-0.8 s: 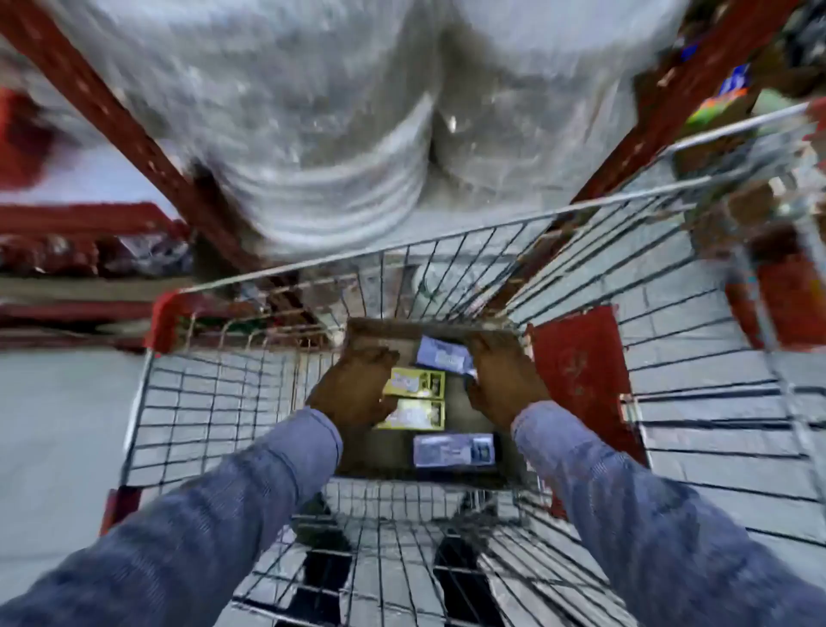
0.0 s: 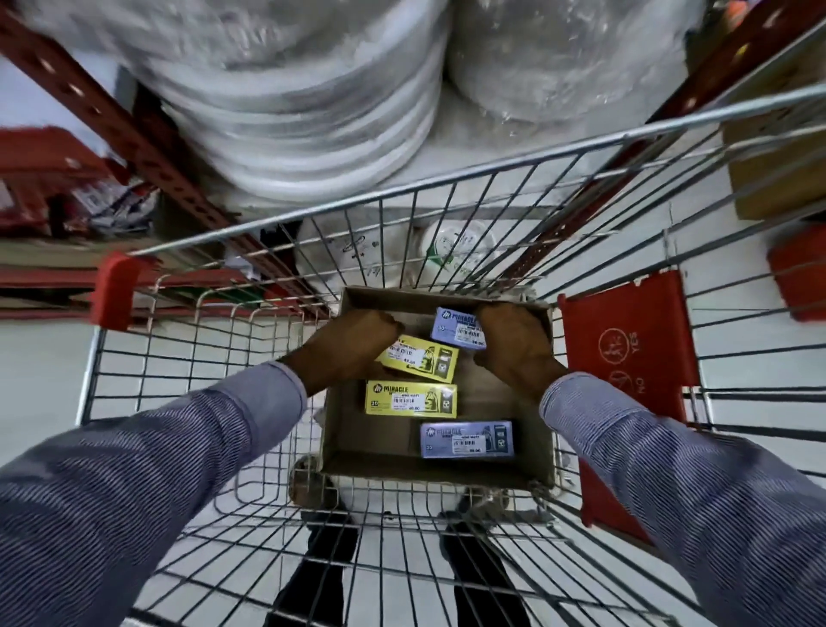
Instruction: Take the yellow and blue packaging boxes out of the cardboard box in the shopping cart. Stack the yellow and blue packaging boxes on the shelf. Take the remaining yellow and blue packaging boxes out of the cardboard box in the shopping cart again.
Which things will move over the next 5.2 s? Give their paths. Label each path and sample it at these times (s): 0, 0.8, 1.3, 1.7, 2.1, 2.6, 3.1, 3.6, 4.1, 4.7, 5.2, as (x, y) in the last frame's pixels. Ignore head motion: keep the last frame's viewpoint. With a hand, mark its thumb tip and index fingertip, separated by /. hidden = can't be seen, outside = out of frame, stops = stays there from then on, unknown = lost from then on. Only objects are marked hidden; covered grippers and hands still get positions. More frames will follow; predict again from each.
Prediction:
yellow packaging box: (410, 399) (410, 399) (410, 399) (410, 399) (410, 399) (410, 399) (410, 399) (410, 399) (427, 402) (418, 381) hidden
blue packaging box: (466, 440) (466, 440) (466, 440) (466, 440) (466, 440) (466, 440) (466, 440) (466, 440) (457, 441) (460, 431) (563, 255)

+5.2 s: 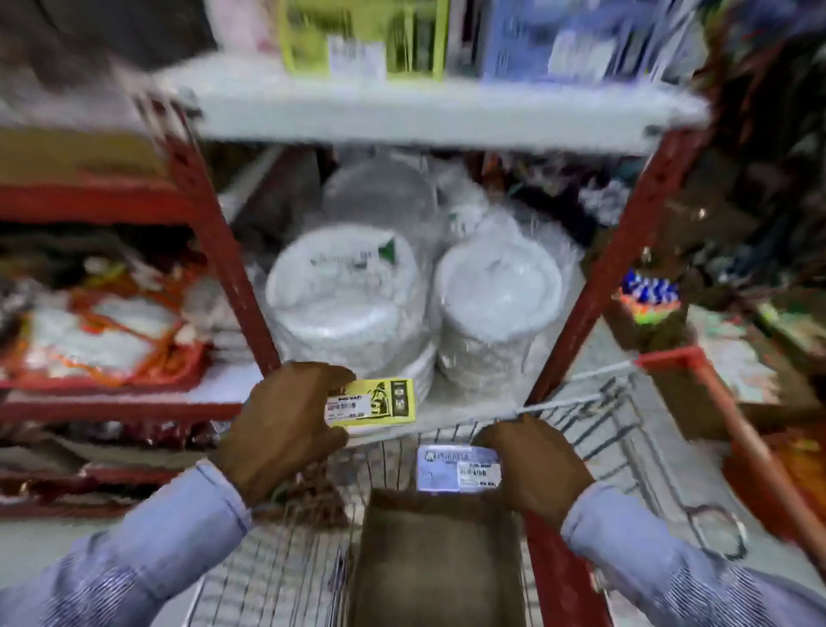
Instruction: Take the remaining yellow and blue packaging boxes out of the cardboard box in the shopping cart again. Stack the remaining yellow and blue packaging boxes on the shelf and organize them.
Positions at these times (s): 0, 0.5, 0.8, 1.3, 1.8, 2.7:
yellow packaging box: (364, 403) outside outside outside outside outside
blue packaging box: (462, 469) outside outside outside outside outside
left hand: (349, 438)/(354, 388) outside outside outside outside outside
right hand: (481, 489)/(502, 465) (586, 96)/(611, 35) outside outside outside outside

